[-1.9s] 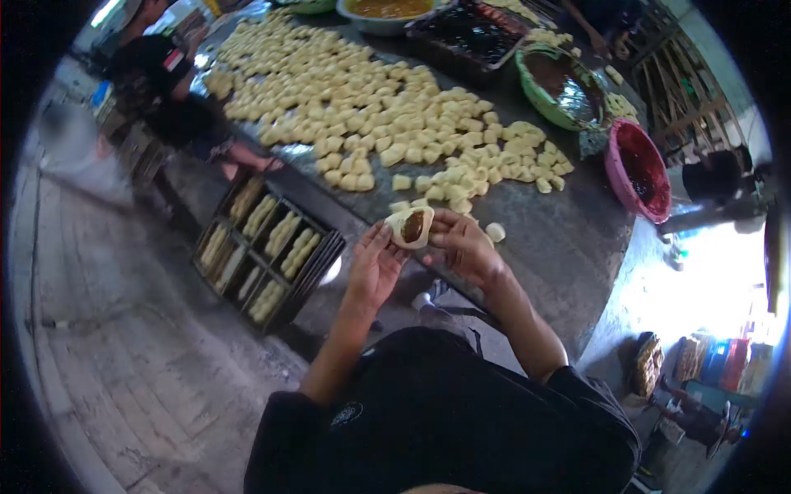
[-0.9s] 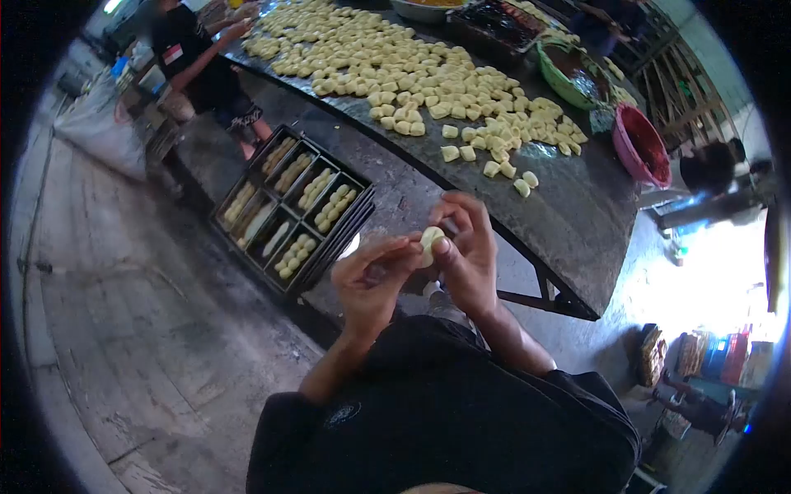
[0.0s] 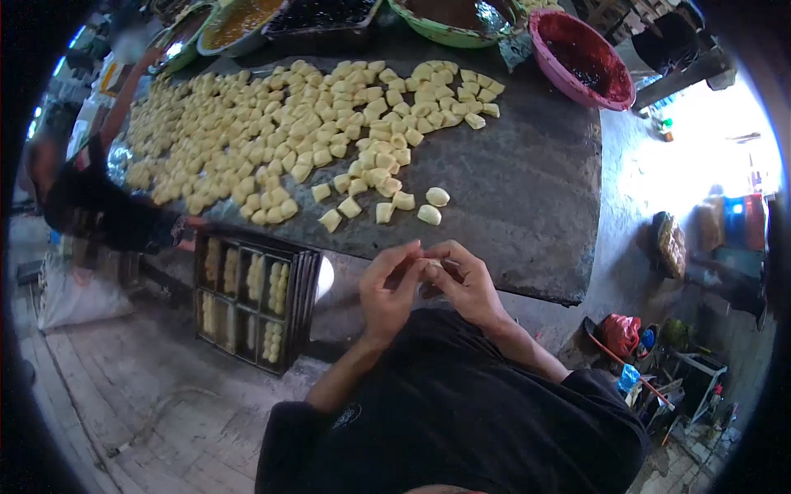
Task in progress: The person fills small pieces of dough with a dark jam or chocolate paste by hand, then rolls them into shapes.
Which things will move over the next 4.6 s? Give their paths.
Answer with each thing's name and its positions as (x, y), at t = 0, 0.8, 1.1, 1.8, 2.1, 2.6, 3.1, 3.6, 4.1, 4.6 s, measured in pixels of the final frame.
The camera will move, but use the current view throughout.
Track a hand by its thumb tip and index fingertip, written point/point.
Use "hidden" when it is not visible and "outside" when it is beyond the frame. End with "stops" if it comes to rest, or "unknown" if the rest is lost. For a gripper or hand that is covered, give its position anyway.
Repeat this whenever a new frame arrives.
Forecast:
filled dough ball: (429, 266) (454, 208) stops
pale dough piece: (403, 200) (403, 200) (398, 201) (393, 214) (441, 251) (476, 13) (448, 17) (348, 227) (304, 388) (348, 356)
left hand: (418, 256)/(424, 249) (348, 182)/(345, 169) (327, 200)/(334, 189) (399, 267)/(434, 219) (492, 263)/(513, 228) (488, 117)/(485, 109) (374, 96)/(376, 91) (315, 224)/(329, 216) (302, 408)/(288, 398) (349, 384)/(338, 374)
right hand: (430, 268)/(427, 261) (440, 202)/(439, 187) (392, 204)/(394, 192) (388, 229)/(393, 213) (507, 270)/(459, 217) (479, 14)/(477, 8) (443, 15)/(446, 17) (366, 251)/(352, 214) (297, 384)/(298, 383) (339, 342)/(345, 333)

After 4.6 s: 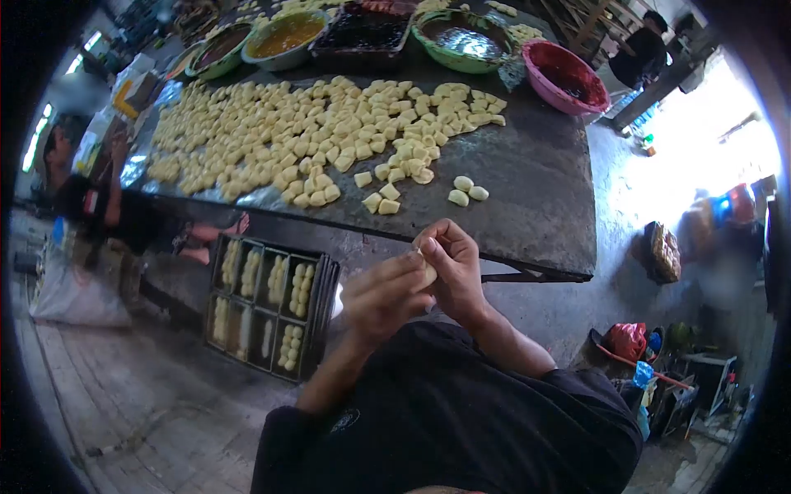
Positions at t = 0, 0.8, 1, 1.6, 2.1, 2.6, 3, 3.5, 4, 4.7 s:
pale dough piece: (425, 266) (480, 216) (497, 218) (483, 190) stops
pale dough piece: hidden (461, 215) hidden hidden hidden (420, 224) (398, 253) (446, 142) (483, 54) (465, 46)
left hand: (427, 293)/(421, 274) (480, 204)/(477, 201) (490, 215)/(490, 208) (470, 183)/(471, 181) (463, 205)/(472, 183) (386, 183)/(407, 174) (330, 233)/(368, 203) (472, 266)/(472, 222) (438, 123)/(408, 98) (368, 113)/(372, 113)
right hand: (424, 239)/(425, 239) (492, 202)/(490, 202) (498, 214)/(496, 211) (488, 185)/(487, 177) (483, 207)/(482, 186) (429, 230)/(427, 223) (396, 264)/(400, 243) (437, 239)/(433, 227) (483, 56)/(476, 53) (464, 47)/(460, 48)

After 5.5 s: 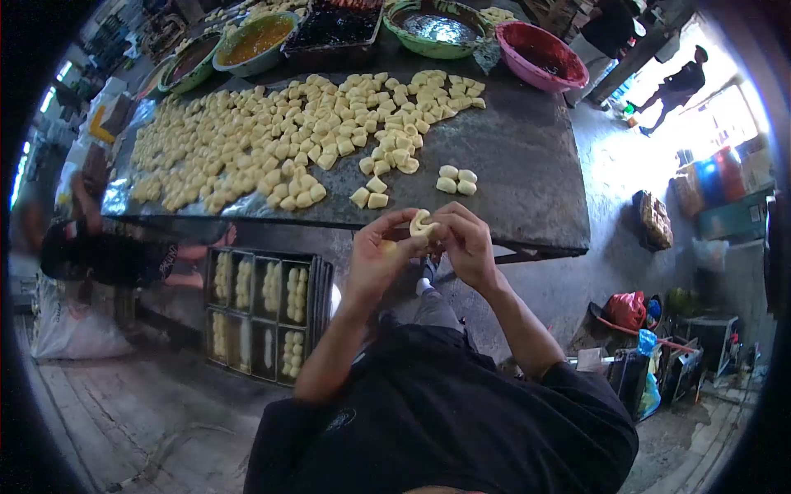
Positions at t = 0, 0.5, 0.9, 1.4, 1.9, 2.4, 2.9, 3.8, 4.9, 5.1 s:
pale dough piece: (423, 226) (436, 242) (452, 230) (480, 215) (484, 180) stops
pale dough piece: (388, 247) hidden hidden hidden (464, 185) (456, 215) (481, 274) (441, 35) (419, 201) (426, 247)
pale dough piece: (377, 200) (377, 200) (377, 200) (377, 200) (377, 200) (377, 200) (377, 200) hidden (382, 220) (387, 266)
left hand: (416, 232)/(416, 217) (428, 252)/(429, 243) (450, 241)/(460, 231) (481, 194)/(482, 195) (468, 165)/(475, 143) (418, 158)/(440, 153) (519, 298)/(526, 256) (407, 115)/(411, 118) (399, 200)/(409, 194) (419, 261)/(418, 237)
right hand: (432, 230)/(429, 218) (437, 255)/(439, 250) (471, 214)/(463, 221) (487, 208)/(487, 204) (499, 185)/(495, 174) (463, 220)/(462, 208) (495, 282)/(481, 267) (444, 34)/(441, 34) (434, 214)/(429, 194) (441, 244)/(431, 246)

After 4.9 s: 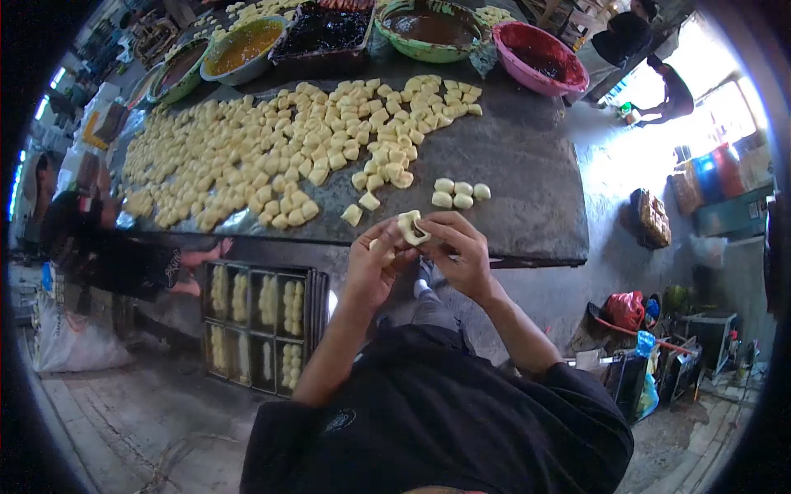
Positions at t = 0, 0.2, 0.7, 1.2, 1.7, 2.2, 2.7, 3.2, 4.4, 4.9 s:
pale dough piece: (413, 227) (420, 276) (428, 320) (472, 268) (476, 230) (487, 217) (479, 202) stops
pale dough piece: (374, 245) (380, 298) (390, 325) hidden hidden hidden (442, 239) hidden (437, 43) (415, 165)
pale dough piece: (352, 215) (352, 215) (352, 215) (352, 215) (352, 215) (352, 215) (352, 215) (352, 215) (364, 164) (391, 197)
left hand: (392, 228)/(402, 220) (412, 299)/(411, 272) (434, 335)/(434, 321) (483, 287)/(494, 269) (480, 222)/(483, 213) (471, 212)/(471, 188) (409, 205)/(429, 190) (471, 336)/(473, 274) (357, 134)/(365, 133) (386, 160)/(397, 157)
right hand: (428, 243)/(423, 222) (434, 282)/(425, 282) (432, 372)/(448, 343) (496, 244)/(493, 248) (490, 228)/(491, 225) (501, 218)/(497, 210) (453, 253)/(450, 234) (436, 294)/(433, 283) (437, 41)/(430, 43) (438, 159)/(415, 152)

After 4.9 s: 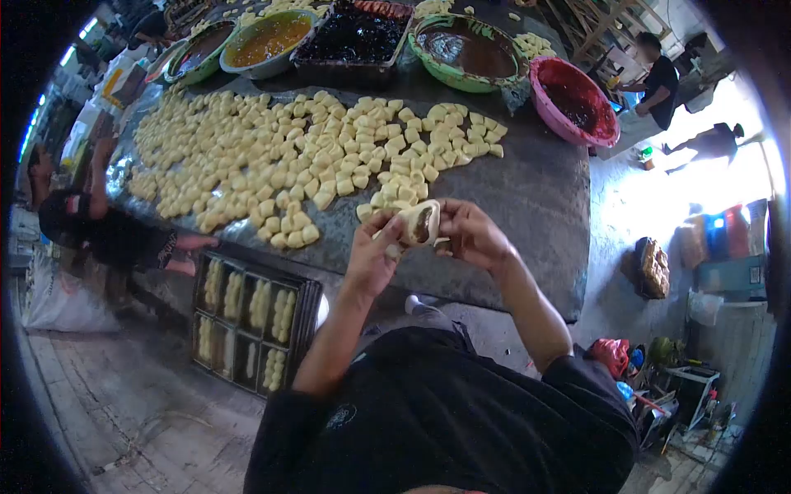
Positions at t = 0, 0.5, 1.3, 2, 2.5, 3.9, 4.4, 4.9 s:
pale dough piece: (421, 224) (400, 374) (499, 373) (527, 334) (502, 247) stops
pale dough piece: (392, 251) (353, 373) hidden hidden (456, 289) (479, 64) (466, 71) (413, 201)
pale dough piece: (372, 237) (372, 237) (372, 237) (372, 237) (372, 237) (371, 232) (379, 219) hidden
left hand: (392, 216)/(404, 212) (385, 385)/(388, 373) (493, 396)/(505, 400) (528, 331)/(531, 322) (474, 267)/(475, 252) (391, 217)/(382, 202) (375, 188)/(378, 181) (391, 203)/(403, 196)
right hand: (445, 227)/(424, 210) (411, 381)/(401, 372) (522, 364)/(513, 362) (539, 330)/(540, 326) (515, 260)/(513, 247) (479, 65)/(481, 62) (473, 67)/(459, 67) (427, 197)/(411, 190)

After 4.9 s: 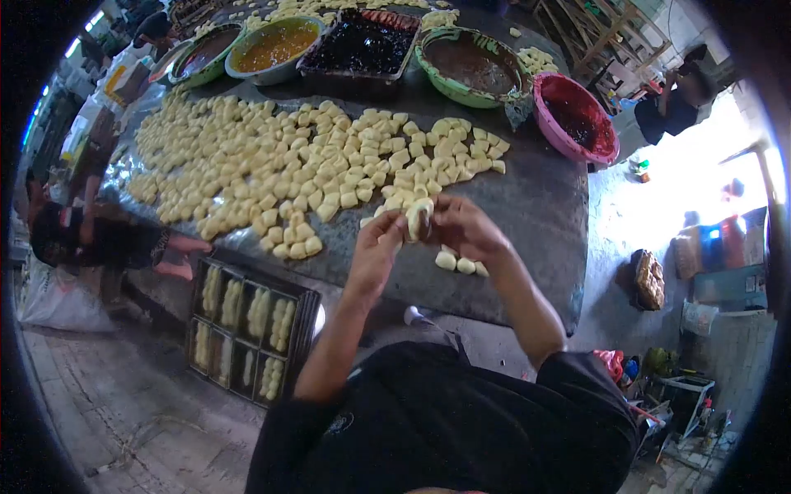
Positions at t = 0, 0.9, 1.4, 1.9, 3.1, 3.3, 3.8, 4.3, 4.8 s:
pale dough piece: (419, 217) (469, 297) (496, 344) (511, 324) (501, 272) (501, 272) (501, 272) (501, 272) hidden
pale dough piece: hidden hidden hidden hidden (466, 330) (451, 338) (475, 74) (469, 80) (425, 251)
pale dough piece: hidden (369, 226) (369, 226) (369, 226) (369, 226) (369, 226) (366, 231) (376, 249) (391, 275)
left hand: (399, 220)/(410, 213) (442, 386)/(442, 378) (523, 354)/(521, 350) (535, 324)/(535, 318) (498, 361)/(516, 321) (487, 360)/(509, 324) (373, 224)/(365, 216) (365, 182)/(365, 169) (402, 250)/(411, 243)
right hand: (436, 216)/(418, 208) (453, 397)/(454, 394) (529, 372)/(530, 363) (539, 332)/(536, 325) (480, 338)/(471, 318) (505, 347)/(469, 318) (471, 76)/(472, 72) (473, 83)/(468, 84) (449, 263)/(435, 240)

